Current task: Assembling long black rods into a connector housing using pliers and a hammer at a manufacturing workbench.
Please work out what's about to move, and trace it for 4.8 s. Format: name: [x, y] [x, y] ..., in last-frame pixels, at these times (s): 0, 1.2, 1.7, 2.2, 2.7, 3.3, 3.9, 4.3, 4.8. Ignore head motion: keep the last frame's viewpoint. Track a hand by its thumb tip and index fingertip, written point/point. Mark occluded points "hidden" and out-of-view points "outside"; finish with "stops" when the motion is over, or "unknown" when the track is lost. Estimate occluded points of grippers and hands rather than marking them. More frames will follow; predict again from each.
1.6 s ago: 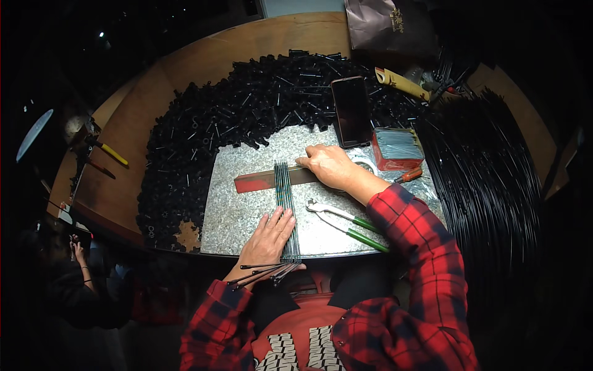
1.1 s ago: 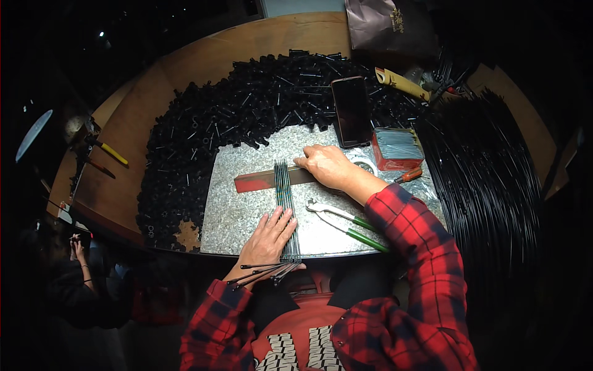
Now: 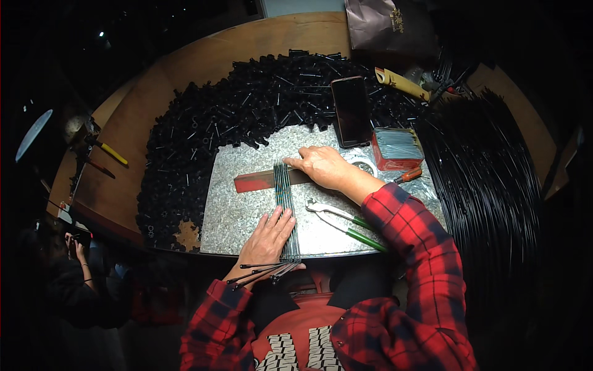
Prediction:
right hand: [303, 165]/[291, 160] [308, 159]/[308, 157] [308, 161]/[308, 159] [305, 161]/[306, 161] [307, 161]/[307, 160] [311, 158]/[307, 158] [309, 160]/[305, 158] [305, 162]/[305, 161] [302, 161]/[279, 158]

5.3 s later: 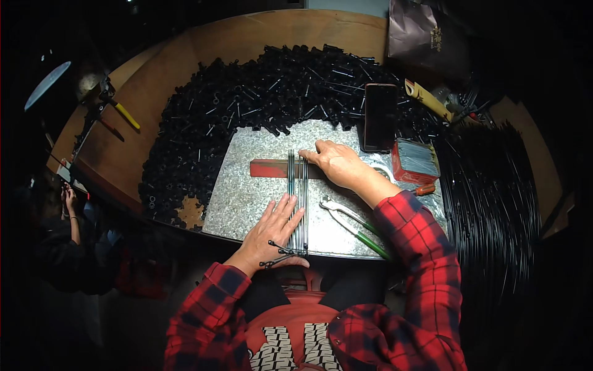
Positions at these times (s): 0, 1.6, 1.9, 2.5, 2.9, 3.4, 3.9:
right hand: [319, 159]/[303, 150] [312, 160]/[295, 152] [314, 160]/[298, 152] [312, 162]/[305, 157] [312, 163]/[305, 157] [317, 162]/[312, 157] [312, 157]/[311, 153]

